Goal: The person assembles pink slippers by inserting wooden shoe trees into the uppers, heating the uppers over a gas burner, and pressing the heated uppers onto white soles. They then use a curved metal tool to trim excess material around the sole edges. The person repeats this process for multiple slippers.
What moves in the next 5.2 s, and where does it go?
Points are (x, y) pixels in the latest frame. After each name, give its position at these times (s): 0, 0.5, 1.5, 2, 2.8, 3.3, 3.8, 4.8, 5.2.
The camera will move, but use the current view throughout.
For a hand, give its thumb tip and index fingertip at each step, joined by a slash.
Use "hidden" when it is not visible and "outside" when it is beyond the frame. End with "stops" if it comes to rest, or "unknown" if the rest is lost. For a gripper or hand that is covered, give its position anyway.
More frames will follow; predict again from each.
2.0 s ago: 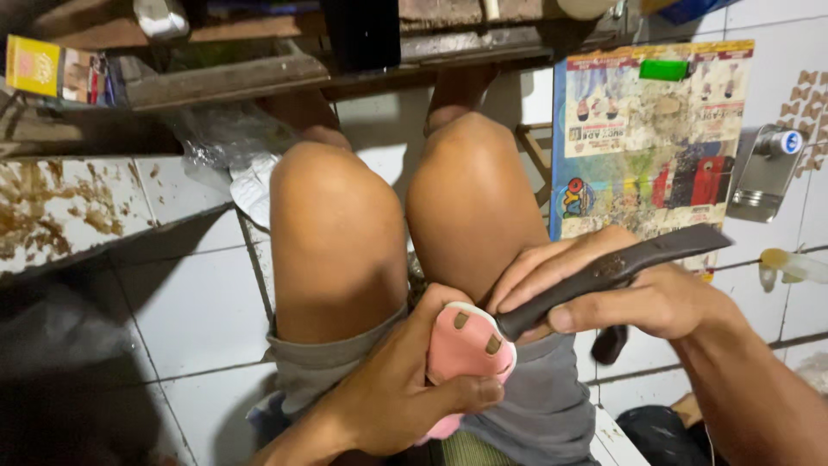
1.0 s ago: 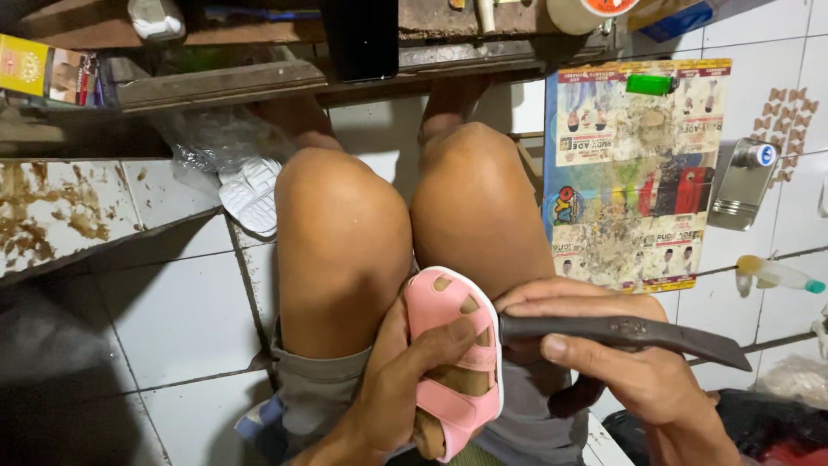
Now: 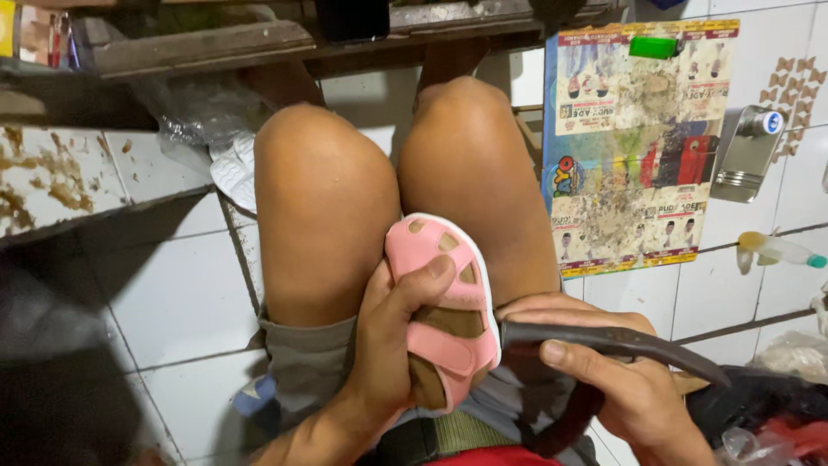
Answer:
pink slipper with white sole: (442, 306) (437, 303) (439, 315) (446, 322) (477, 321) (485, 332) (400, 260) (397, 248) (415, 248)
dark curved metal cobbler's hammer: (611, 343) (606, 378) (616, 312) (625, 291) (642, 261) (624, 242) (589, 302) (598, 316) (605, 299)
wooden shoe last: (440, 329) (445, 338) (442, 351) hidden hidden hidden (373, 233) (374, 260) (398, 262)
left hand: (438, 261)/(459, 260) (462, 283)/(458, 267) (469, 299)/(464, 289) (468, 331)/(457, 290) (500, 354)/(478, 305) (500, 363)/(477, 314) (375, 305)/(345, 167) (442, 264)/(335, 204) (463, 274)/(365, 197)
right hand: (550, 348)/(517, 321) (527, 362)/(508, 321) (545, 321)/(520, 282) (548, 328)/(511, 298) (562, 318)/(521, 305) (545, 322)/(518, 303) (568, 279)/(515, 265) (527, 319)/(496, 289) (539, 300)/(504, 276)

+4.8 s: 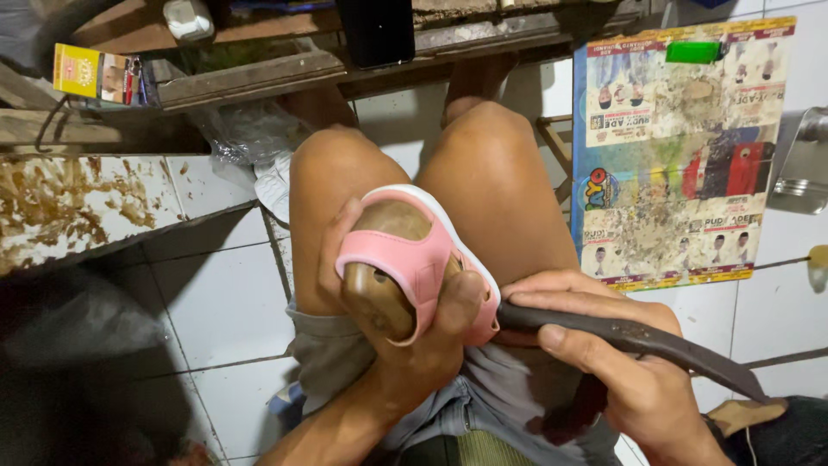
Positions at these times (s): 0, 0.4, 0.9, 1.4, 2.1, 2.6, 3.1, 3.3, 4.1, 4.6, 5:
pink slipper with white sole: (417, 263) (434, 264) (451, 264) (445, 300) (456, 307) (454, 309) (455, 313) (472, 306) (512, 292) (525, 365) (528, 391)
dark curved metal cobbler's hammer: (621, 337) (626, 320) (640, 293) (631, 328) (618, 308) (615, 298) (635, 293) (667, 240) (697, 288) stops
wooden shoe last: (395, 274) (418, 277) (439, 267) (431, 292) (446, 295) (443, 296) (447, 303) (463, 298) (512, 288) (526, 359) (528, 383)
left hand: (462, 279)/(358, 222) (482, 289)/(386, 214) (497, 284)/(417, 195) (423, 289)/(436, 217) (458, 299)/(467, 235) (437, 294)/(463, 230) (482, 330)/(480, 263) (487, 343)/(476, 229) (578, 365)/(512, 208) (562, 443)/(566, 315) (574, 449)/(562, 348)
right hand: (551, 336)/(520, 305) (562, 318)/(526, 292) (558, 314)/(525, 294) (560, 335)/(531, 310) (543, 311)/(515, 283) (566, 307)/(526, 281) (548, 311)/(520, 284) (594, 240)/(564, 221) (527, 355)/(559, 278) (525, 432)/(536, 258) (525, 438)/(529, 296)

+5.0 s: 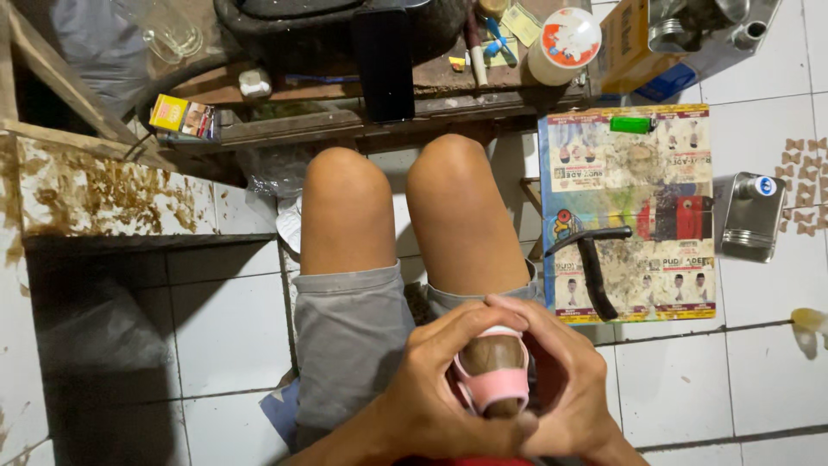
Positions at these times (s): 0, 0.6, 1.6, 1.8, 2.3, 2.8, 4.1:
pink slipper with white sole: (493, 370) (510, 219) (510, 206) (522, 209) (492, 197) (476, 236) (657, 231)
wooden shoe last: (493, 362) hidden hidden hidden hidden hidden (659, 250)
left hand: (529, 415)/(517, 323) (505, 218)/(525, 210) (510, 234)/(520, 181) (512, 246)/(529, 170) (515, 210)/(496, 162) (474, 217)/(502, 188) (516, 280)/(515, 240)
right hand: (492, 421)/(498, 295) (516, 284)/(508, 281) (522, 207)/(520, 151) (524, 224)/(529, 173) (509, 233)/(502, 197) (501, 261)/(512, 195) (636, 238)/(666, 247)

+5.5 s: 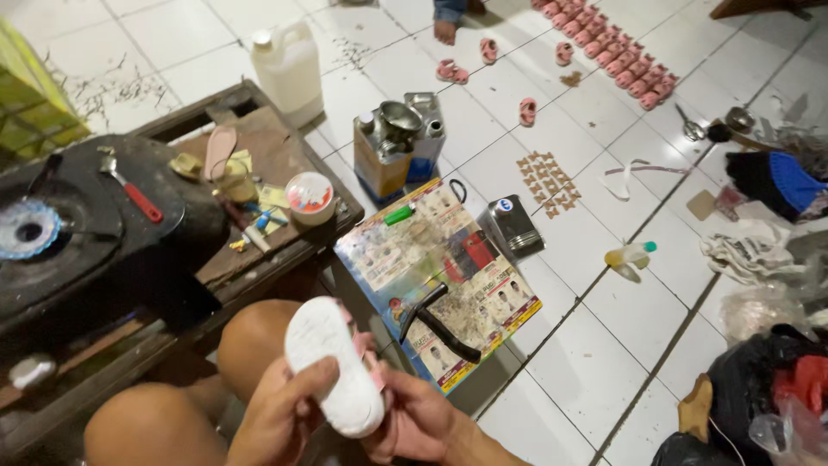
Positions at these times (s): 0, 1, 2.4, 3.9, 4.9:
pink slipper with white sole: (336, 365) (257, 410) outside outside outside
wooden shoe last: hidden (256, 422) outside outside outside
left hand: (324, 368)/(341, 327) (239, 423)/(248, 371) outside outside/(293, 462) outside/(329, 461)
right hand: (385, 354)/(349, 365) (341, 385)/(307, 359) outside/(374, 390) outside outside

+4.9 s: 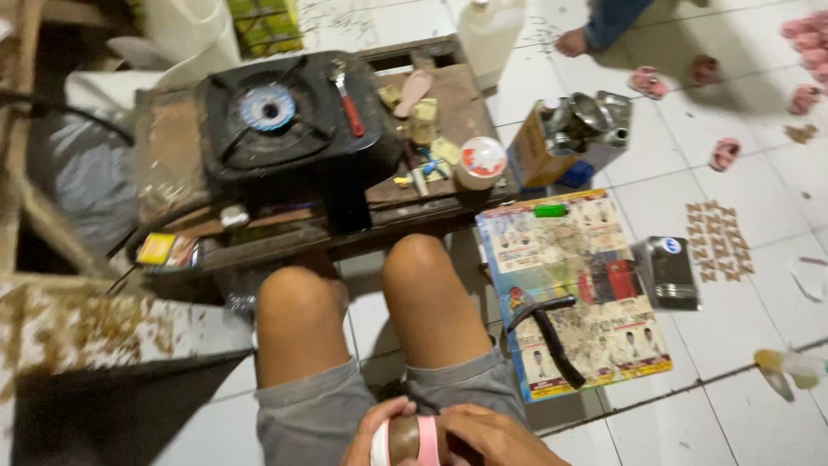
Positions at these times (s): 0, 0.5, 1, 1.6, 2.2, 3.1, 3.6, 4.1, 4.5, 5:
pink slipper with white sole: (406, 441) (432, 443) (398, 451) (395, 412) (399, 412) (432, 389) (455, 410) (450, 434) (439, 447) (432, 447)
wooden shoe last: (405, 440) (443, 442) (344, 314) (373, 314) stops
left hand: (425, 458)/(400, 400) (418, 415)/(428, 408) (401, 455)/(409, 442) (376, 388)/(398, 387) (401, 406)/(406, 396) (361, 310)/(442, 321) (383, 339)/(466, 337) (391, 413)/(427, 360) (362, 416)/(400, 389) (346, 408)/(389, 381)
right hand: (448, 454)/(436, 424) (454, 460)/(479, 446) (370, 329)/(360, 311) (465, 406)/(448, 346) (432, 401)/(432, 348) (452, 425)/(447, 381) (459, 430)/(446, 401) (452, 446)/(452, 399) (454, 452)/(461, 404) (459, 452)/(460, 405)

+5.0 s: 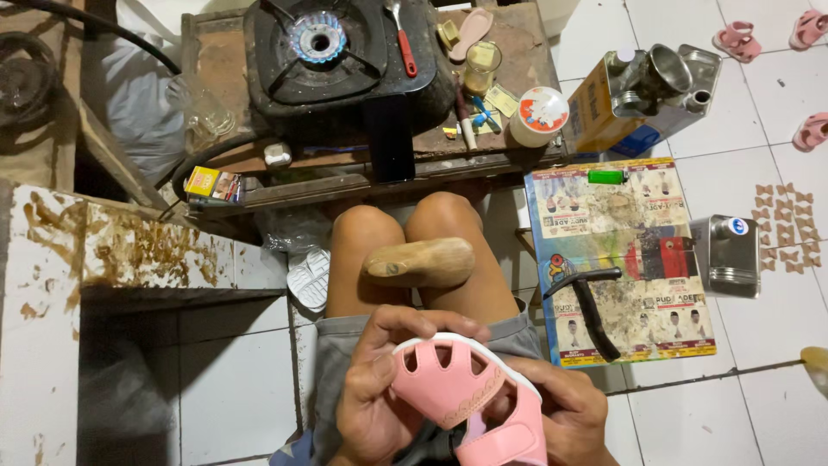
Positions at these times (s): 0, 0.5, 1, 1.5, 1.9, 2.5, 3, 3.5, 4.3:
pink slipper with white sole: (468, 399) (457, 395) (444, 400) (439, 402) (471, 368) (483, 349) (605, 242) (825, 61) (825, 61)
left hand: (387, 351)/(429, 330) (341, 334)/(444, 320) (350, 329)/(423, 296) (346, 324)/(418, 304) (364, 319)/(435, 298) (423, 352)/(437, 279) (279, 297)/(292, 272) (312, 330)/(320, 298) (396, 300)/(381, 239)
right hand: (486, 407)/(491, 363) (480, 418)/(485, 377) (467, 429)/(470, 387) (469, 427)/(464, 391) (491, 400)/(475, 366) (522, 369)/(487, 356) (651, 279)/(615, 253) (543, 288)/(529, 271) (481, 310)/(472, 312)

